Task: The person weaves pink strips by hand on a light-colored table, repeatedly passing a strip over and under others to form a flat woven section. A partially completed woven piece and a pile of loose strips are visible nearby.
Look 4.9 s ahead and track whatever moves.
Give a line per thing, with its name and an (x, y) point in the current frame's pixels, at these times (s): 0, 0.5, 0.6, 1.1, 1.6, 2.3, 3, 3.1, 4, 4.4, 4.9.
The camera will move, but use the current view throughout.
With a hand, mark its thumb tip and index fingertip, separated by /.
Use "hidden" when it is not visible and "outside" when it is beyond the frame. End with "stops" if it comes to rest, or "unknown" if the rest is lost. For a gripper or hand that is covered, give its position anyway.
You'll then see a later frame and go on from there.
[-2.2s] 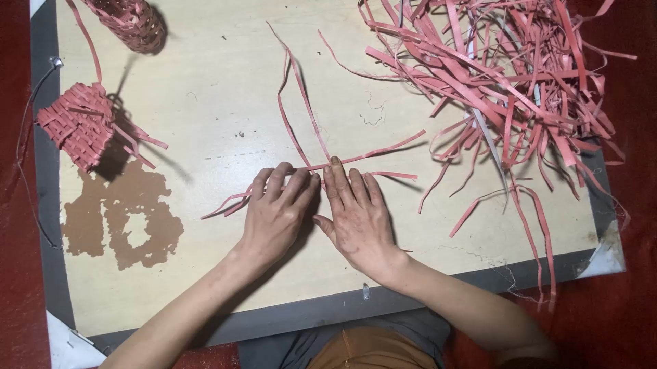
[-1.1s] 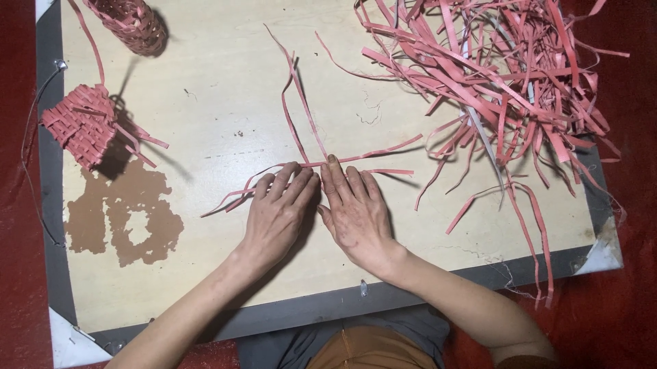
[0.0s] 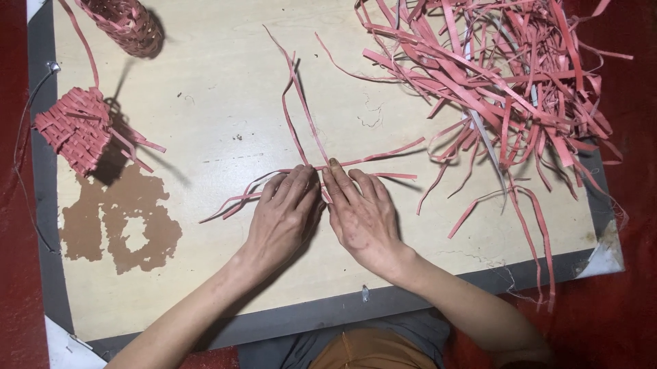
thin pink strip: hidden hidden hidden hidden hidden hidden (408, 48) (412, 48) (351, 14) (478, 63) hidden
left hand: (321, 203)/(318, 185) (324, 207)/(318, 182) (323, 207)/(319, 182) (321, 208)/(319, 183) (321, 209)/(319, 184) (317, 207)/(320, 184) (404, 78)/(408, 75) (405, 71)/(412, 68) outside (479, 75)/(483, 70) (447, 67)/(453, 69)
right hand: (334, 209)/(326, 173) (348, 197)/(341, 151) (350, 196)/(342, 150) (341, 193)/(326, 166) (336, 197)/(326, 169) (309, 234)/(321, 176) (308, 231)/(327, 191) (313, 235)/(335, 214) (306, 233)/(319, 185) (309, 235)/(327, 176) (310, 237)/(323, 180)

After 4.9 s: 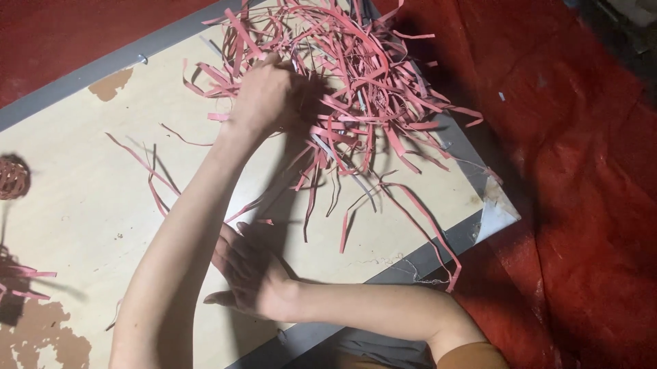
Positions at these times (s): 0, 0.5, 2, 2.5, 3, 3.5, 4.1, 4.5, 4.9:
long pink strip: (293, 87) hidden (140, 220) (140, 220) (125, 232) (119, 260) (166, 261) (173, 255) (176, 259)
right hand: (206, 300)/(206, 242) (204, 303)/(203, 242) (201, 304)/(191, 246) stops

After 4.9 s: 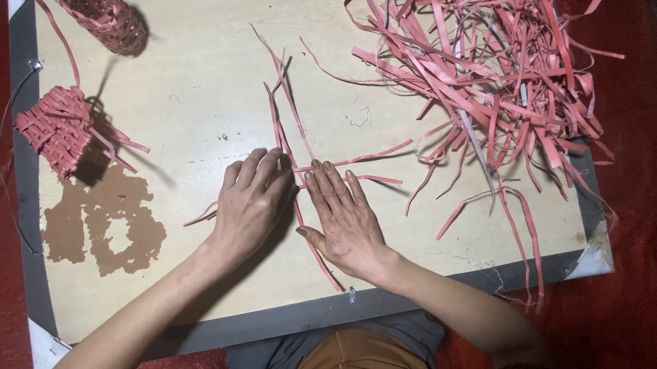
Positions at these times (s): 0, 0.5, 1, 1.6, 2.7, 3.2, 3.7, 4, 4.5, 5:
long pink strip: (287, 182) (284, 186) (294, 187) (280, 183) (189, 158) (159, 157) (185, 154) (190, 157) (216, 152) (227, 160)
left hand: (287, 186)/(287, 173) (298, 200)/(285, 171) (294, 187)/(266, 173) (275, 180)/(269, 173) (195, 158)/(195, 159) (177, 167)/(176, 170) (200, 153)/(212, 160) (200, 156)/(214, 161) (221, 162)/(230, 150) (286, 136)/(284, 133)

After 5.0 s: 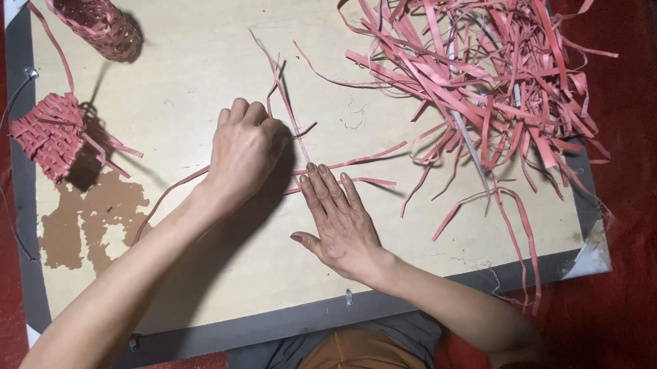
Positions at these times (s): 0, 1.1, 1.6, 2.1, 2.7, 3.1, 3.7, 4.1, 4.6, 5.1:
long pink strip: (221, 164) (257, 158) (308, 151) (290, 156) (296, 161) stops
left hand: (279, 138)/(277, 136) (314, 125)/(317, 123) (356, 132)/(366, 121) (258, 170)/(264, 160) (269, 167)/(277, 164) (269, 168)/(278, 164) (269, 170)/(279, 165) (270, 169)/(278, 164) (271, 169)/(277, 166) (300, 214)/(295, 174)
right hand: (290, 237)/(301, 179) (292, 236)/(304, 181) (293, 238)/(310, 198) (290, 236)/(300, 180) stops

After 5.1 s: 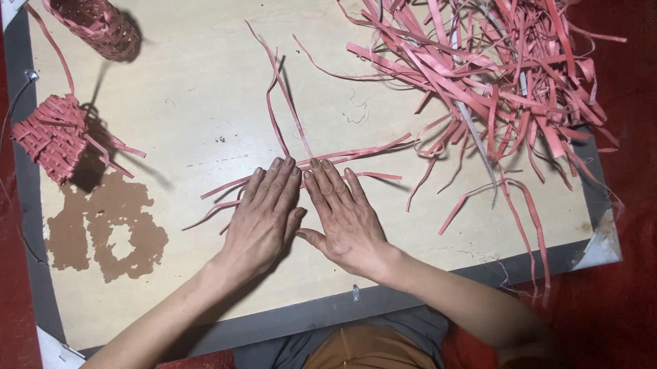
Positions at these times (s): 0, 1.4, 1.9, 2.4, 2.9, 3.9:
right hand: (296, 233)/(305, 174) (297, 230)/(305, 173) (300, 231)/(316, 162) (342, 183)/(330, 158) (329, 194)/(323, 166) (329, 182)/(324, 162)

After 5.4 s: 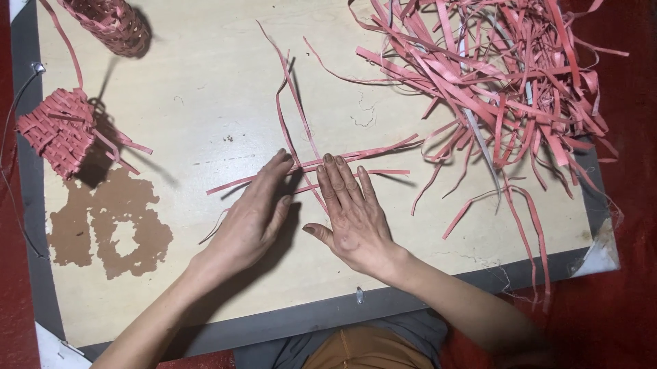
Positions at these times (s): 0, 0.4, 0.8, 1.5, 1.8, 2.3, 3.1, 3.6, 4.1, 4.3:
left hand: (291, 203)/(294, 162) (278, 202)/(276, 195) (276, 199)/(268, 195) (289, 196)/(280, 189) (282, 203)/(280, 192) (288, 184)/(293, 177) (291, 193)/(295, 178) (305, 187)/(311, 163) (319, 214)/(312, 165) (318, 215)/(312, 164)

